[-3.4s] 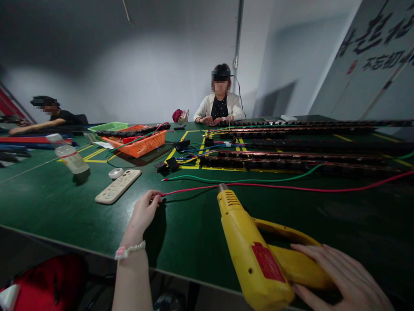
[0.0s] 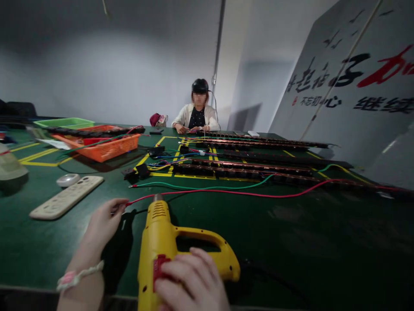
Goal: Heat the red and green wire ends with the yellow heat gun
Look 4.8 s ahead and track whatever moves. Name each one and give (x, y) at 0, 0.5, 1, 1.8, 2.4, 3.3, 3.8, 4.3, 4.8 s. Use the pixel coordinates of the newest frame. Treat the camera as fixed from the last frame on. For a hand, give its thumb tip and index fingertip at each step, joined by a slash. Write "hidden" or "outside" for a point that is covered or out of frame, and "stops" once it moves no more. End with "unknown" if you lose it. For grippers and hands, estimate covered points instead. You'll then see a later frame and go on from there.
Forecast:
yellow heat gun: (167, 258) (184, 259) (211, 252) (153, 263) (137, 264) (210, 251) (200, 251) (172, 255) (127, 268)

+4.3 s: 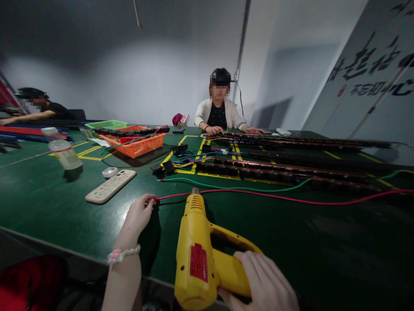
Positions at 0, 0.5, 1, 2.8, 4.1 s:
yellow heat gun: (200, 251) (162, 255) (163, 255) (216, 255) (174, 255)
right hand: (222, 283)/(234, 256) (180, 289)/(198, 264) (186, 293)/(198, 258) (241, 286)/(249, 259) (197, 296)/(207, 253)

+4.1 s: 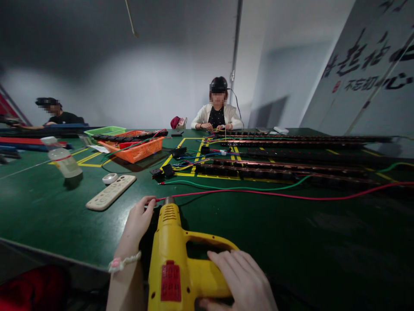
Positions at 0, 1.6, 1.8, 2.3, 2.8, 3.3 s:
yellow heat gun: (175, 259) (222, 247) (202, 247) (177, 250) stops
left hand: (156, 200)/(158, 200) (156, 201)/(157, 201) (156, 201)/(157, 201) (145, 200)/(143, 199) unknown
right hand: (200, 300)/(209, 256) (248, 285)/(256, 253) (231, 276)/(234, 247) (206, 278)/(209, 247) stops

